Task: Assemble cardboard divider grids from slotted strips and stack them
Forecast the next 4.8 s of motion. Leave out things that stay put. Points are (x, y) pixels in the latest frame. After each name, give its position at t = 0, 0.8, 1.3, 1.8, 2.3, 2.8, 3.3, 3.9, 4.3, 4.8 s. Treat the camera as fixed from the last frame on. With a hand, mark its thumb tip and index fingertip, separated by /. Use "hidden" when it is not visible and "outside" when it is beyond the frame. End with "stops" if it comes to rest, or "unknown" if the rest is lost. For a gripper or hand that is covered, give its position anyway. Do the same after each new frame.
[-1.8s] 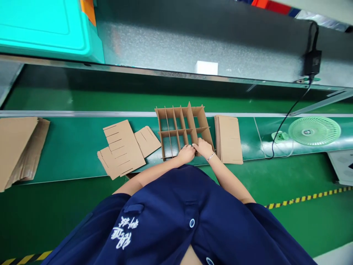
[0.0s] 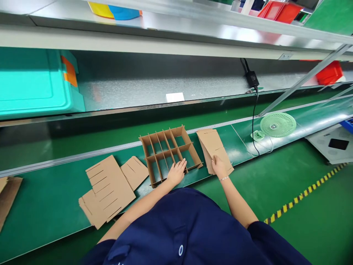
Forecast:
three-slot cardboard strip: (216, 151) (215, 153) (213, 155) (215, 156) (206, 157) (200, 142) (192, 141) (186, 144) stops
right hand: (213, 160)/(214, 156) (214, 165)/(214, 162) (224, 168)/(232, 160) (238, 162)/(238, 163) (230, 168)/(229, 169) (206, 161)/(206, 151) (198, 146)/(196, 141) (191, 152)/(191, 148) (182, 135)/(185, 134) (185, 135)/(187, 134)

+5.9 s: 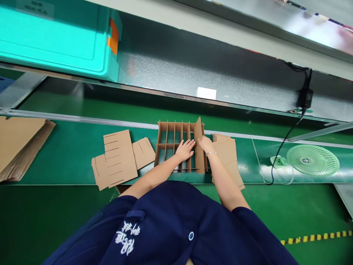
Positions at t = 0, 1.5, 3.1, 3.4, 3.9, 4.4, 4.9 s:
cardboard divider grid: (180, 146) (179, 145) (186, 152) (176, 148) (53, 161) outside outside
three-slot cardboard strip: (189, 146) (189, 146) (195, 155) (183, 147) (54, 153) outside outside
three-slot cardboard strip: (199, 145) (197, 146) (204, 158) (193, 148) (68, 144) outside outside
left hand: (193, 151)/(196, 142) (192, 152)/(195, 143) (157, 154)/(159, 147) (138, 162)/(139, 153) outside outside outside
right hand: (199, 139)/(200, 139) (196, 137)/(200, 129) (208, 167)/(212, 158) (199, 154)/(202, 144) (84, 143)/(84, 126) (67, 122)/(72, 118) (109, 145)/(110, 139)

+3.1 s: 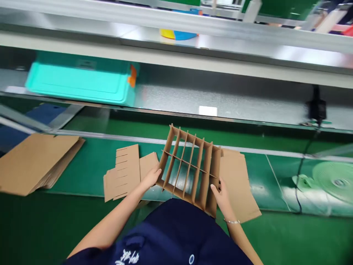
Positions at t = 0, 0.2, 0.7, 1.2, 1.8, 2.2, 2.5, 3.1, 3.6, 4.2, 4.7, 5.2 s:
cardboard divider grid: (191, 168) (182, 163) (81, 172) (17, 155) (23, 155) (39, 162) (66, 165) (13, 161) (36, 155) stops
three-slot cardboard strip: (199, 171) (186, 163) (73, 166) outside (6, 146) (23, 153) hidden hidden hidden hidden hidden hidden
three-slot cardboard strip: (208, 175) (196, 164) (90, 158) (12, 138) (18, 137) (36, 145) hidden hidden hidden hidden hidden hidden
many-slot cardboard strip: (127, 171) (127, 171) (127, 171) (127, 171) (127, 171) (127, 171) (127, 171) (127, 171) (127, 171) (123, 174) (165, 174) (174, 171)
three-slot cardboard strip: (239, 186) (239, 186) (239, 186) (239, 186) (239, 186) (239, 186) (239, 186) (239, 186) (239, 186) (239, 186) (234, 182) (207, 176)
left hand: (162, 168)/(165, 162) (143, 177)/(146, 168) (16, 220)/(25, 211) outside outside outside (14, 224)/(21, 200) outside/(7, 191) (26, 208)/(23, 193) (116, 172)/(119, 167) (165, 172)/(169, 168) (174, 172)/(177, 170)
right hand: (212, 185)/(217, 175) (202, 170)/(206, 159) (102, 157)/(104, 143) (93, 139)/(97, 136) (122, 159)/(124, 153) unknown

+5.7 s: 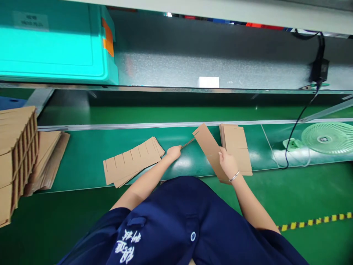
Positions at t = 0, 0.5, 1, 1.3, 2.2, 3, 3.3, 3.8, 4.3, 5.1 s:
many-slot cardboard strip: (178, 149) (180, 148) (179, 147) (179, 146) (174, 148) (175, 147) (179, 142) (176, 145) (171, 142) (196, 118)
three-slot cardboard strip: (213, 152) (205, 152) (202, 152) (201, 153) (201, 153) (201, 153) (201, 153) (201, 153) (201, 153) (173, 152)
three-slot cardboard strip: (237, 149) (237, 149) (237, 149) (237, 149) (202, 155) (194, 158) (196, 161) (196, 161) (197, 156) (190, 154)
left hand: (178, 150)/(181, 148) (181, 149)/(184, 147) (181, 147)/(183, 146) (180, 147)/(180, 140) (182, 145)/(182, 146) (180, 143)/(182, 133) (182, 141)/(187, 133) (161, 155)/(161, 150) (157, 148)/(159, 148) (157, 148)/(160, 145)
right hand: (221, 153)/(220, 148) (212, 153)/(212, 149) (200, 140)/(200, 138) (211, 137)/(215, 136) (212, 160)/(209, 151) (199, 165)/(197, 157) (226, 154)/(232, 150) (218, 162)/(225, 154) (206, 165)/(205, 164) (200, 159)/(198, 158)

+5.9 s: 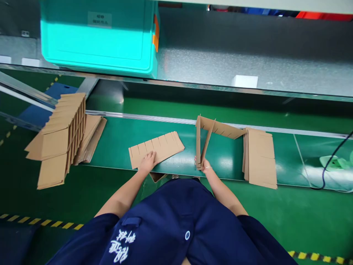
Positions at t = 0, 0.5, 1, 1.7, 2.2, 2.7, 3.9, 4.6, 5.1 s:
three-slot cardboard strip: (199, 142) (191, 144) (191, 144) (191, 144) (191, 144) (191, 144) (188, 142) stops
many-slot cardboard strip: (156, 149) (154, 149) (173, 140) (213, 145) (214, 147) (213, 149) stops
left hand: (158, 161)/(155, 152) (152, 160)/(153, 154) (176, 141)/(181, 141) (189, 132)/(190, 133) (192, 134)/(193, 134) (190, 137)/(191, 138) (187, 147)/(187, 140) (200, 162)/(206, 152) (196, 161)/(204, 151)
right hand: (200, 155)/(196, 156) (210, 155)/(211, 149) (199, 147)/(197, 143) (233, 148)/(232, 147) (234, 150)/(233, 149) (225, 152)/(223, 151) (205, 144)/(204, 143) stops

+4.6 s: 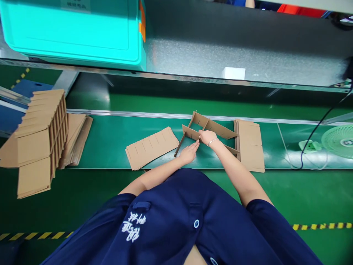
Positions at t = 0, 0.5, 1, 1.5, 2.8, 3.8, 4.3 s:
many-slot cardboard strip: (152, 148) (152, 148) (152, 148) (152, 148) (152, 148) (151, 147) (145, 144)
left hand: (195, 154)/(201, 144) (191, 153)/(198, 143) (191, 153)/(198, 143) (195, 153)/(195, 142) (191, 151)/(193, 141) (152, 160)/(152, 150) (143, 152)/(145, 147)
right hand: (200, 136)/(200, 135) (198, 135)/(199, 134) (198, 135)/(198, 133) (198, 135)/(198, 133) (199, 138)/(199, 135) (190, 142)/(188, 133) (185, 146)/(183, 139)

